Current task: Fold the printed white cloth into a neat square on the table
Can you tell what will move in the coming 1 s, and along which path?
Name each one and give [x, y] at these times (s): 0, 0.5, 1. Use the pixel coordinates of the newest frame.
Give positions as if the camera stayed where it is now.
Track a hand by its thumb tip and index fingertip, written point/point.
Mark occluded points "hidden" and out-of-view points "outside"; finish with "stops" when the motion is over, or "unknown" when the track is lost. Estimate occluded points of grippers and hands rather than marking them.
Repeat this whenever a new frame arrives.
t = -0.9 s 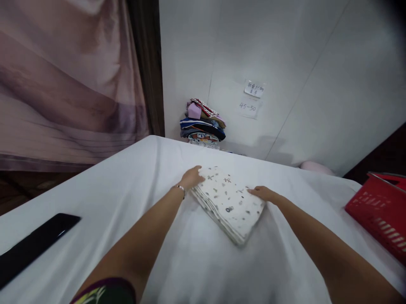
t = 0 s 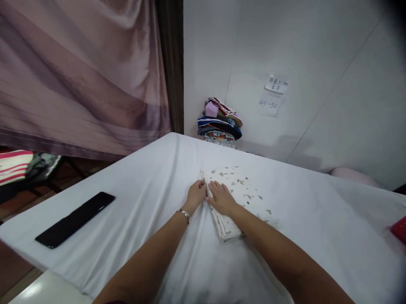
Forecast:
left hand: [205, 185]/[206, 182] [210, 181]/[211, 174] [212, 186]/[215, 181]
right hand: [206, 198]/[207, 184] [205, 201]/[206, 184] [230, 180]/[232, 173]

